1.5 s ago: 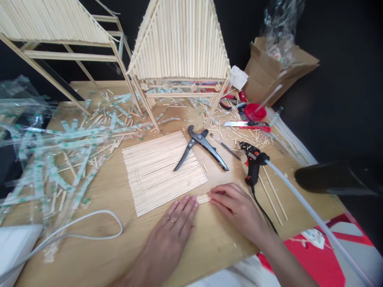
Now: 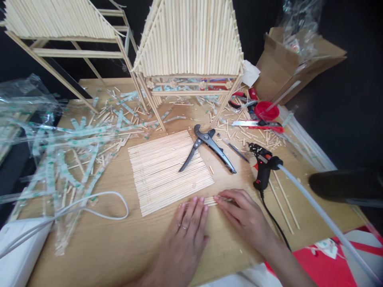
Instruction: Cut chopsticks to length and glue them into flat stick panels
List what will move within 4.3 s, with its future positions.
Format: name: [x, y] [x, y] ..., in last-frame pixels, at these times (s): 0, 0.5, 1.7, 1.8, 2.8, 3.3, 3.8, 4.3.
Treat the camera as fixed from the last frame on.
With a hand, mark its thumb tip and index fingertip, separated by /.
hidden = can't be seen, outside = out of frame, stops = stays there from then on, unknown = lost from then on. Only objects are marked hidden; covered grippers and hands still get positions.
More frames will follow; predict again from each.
black hot glue gun: [264, 161] [264, 161] [264, 161] [264, 161] [264, 160] [261, 224] [251, 225] [254, 223]
left hand: [204, 233]/[208, 209] [189, 243]/[191, 230] [207, 231]/[211, 205] stops
right hand: [224, 207]/[213, 198] [223, 207]/[214, 199] [225, 206]/[214, 198] [225, 206]/[214, 198] [257, 168]/[256, 166] [251, 237]/[246, 229] [244, 239]/[238, 222] [247, 234]/[241, 217]

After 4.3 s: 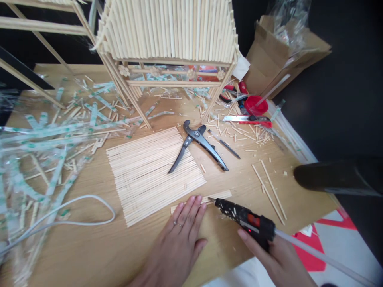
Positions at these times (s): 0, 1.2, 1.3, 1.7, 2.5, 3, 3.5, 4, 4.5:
black hot glue gun: [247, 221] [253, 220] [261, 219] [253, 221] [251, 223] [259, 223] [263, 220] [264, 222] [256, 225]
right hand: [241, 233]/[234, 216] [245, 233]/[238, 219] [252, 232]/[245, 219] [246, 234]/[238, 219] [245, 234]/[237, 220] [249, 235]/[241, 220] [254, 232]/[246, 224] [256, 234]/[247, 224] [249, 238]/[241, 220]

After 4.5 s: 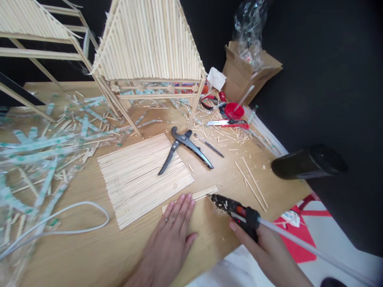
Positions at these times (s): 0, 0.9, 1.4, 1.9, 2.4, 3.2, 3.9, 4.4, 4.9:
black hot glue gun: [238, 211] [245, 207] [245, 205] [244, 202] [248, 204] [241, 207] [232, 210] [216, 186] [207, 189]
right hand: [233, 224]/[227, 211] [239, 219]/[232, 207] [238, 217]/[232, 207] [239, 212]/[234, 202] [243, 217]/[236, 204] [238, 219]/[232, 215] [230, 225]/[226, 223] [212, 195]/[211, 184] [204, 197]/[204, 191]

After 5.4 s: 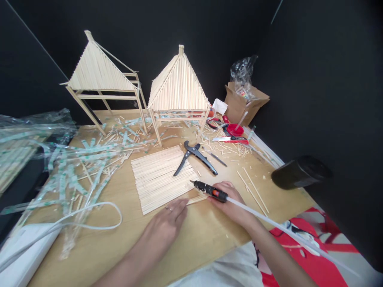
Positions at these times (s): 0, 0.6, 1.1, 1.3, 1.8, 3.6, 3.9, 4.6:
black hot glue gun: [212, 191] [218, 190] [238, 191] [232, 199] [210, 209] [227, 199] [223, 200] [213, 203]
narrow strip of side-by-side cut chopsticks: [195, 199] [197, 197] [197, 198] [196, 199] [195, 198] [193, 200] [189, 201] [187, 203]
left hand: [184, 215]/[190, 205] [180, 213]/[192, 203] [182, 213]/[193, 203] [181, 211]/[192, 205] [177, 210]/[177, 209] [173, 210]/[172, 212] stops
right hand: [210, 196]/[212, 195] [212, 196]/[211, 191] [225, 197]/[224, 192] [223, 206]/[220, 201] [205, 218]/[203, 209] [222, 206]/[228, 219] unknown

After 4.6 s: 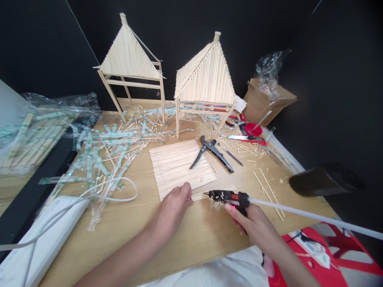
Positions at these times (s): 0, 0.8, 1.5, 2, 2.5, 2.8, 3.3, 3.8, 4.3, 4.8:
black hot glue gun: [230, 199] [221, 201] [242, 197] [229, 200] [222, 200] [229, 199] [222, 199] [220, 199] [221, 199] [242, 196]
right hand: [226, 205]/[222, 209] [218, 206]/[215, 213] [238, 203]/[247, 222] [227, 206]/[229, 220] [219, 205]/[227, 222] [225, 205]/[232, 221] [219, 205]/[226, 222] [216, 205]/[223, 222] [219, 205]/[226, 223] [237, 201]/[246, 221]

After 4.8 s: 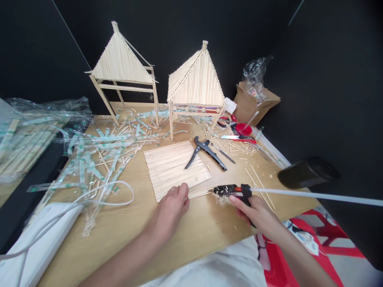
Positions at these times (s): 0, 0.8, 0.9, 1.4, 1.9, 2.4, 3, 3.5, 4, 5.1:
black hot glue gun: [235, 192] [229, 194] [232, 194] [244, 191] [239, 190] [234, 190] [223, 191] [241, 189] [222, 189] [241, 190]
right hand: [231, 197]/[239, 215] [226, 199]/[228, 211] [228, 198]/[231, 210] [243, 196]/[245, 209] [237, 194]/[241, 209] [232, 195]/[240, 210] [222, 196]/[228, 211] [237, 193]/[243, 208] [221, 194]/[227, 209] [237, 194]/[241, 209]

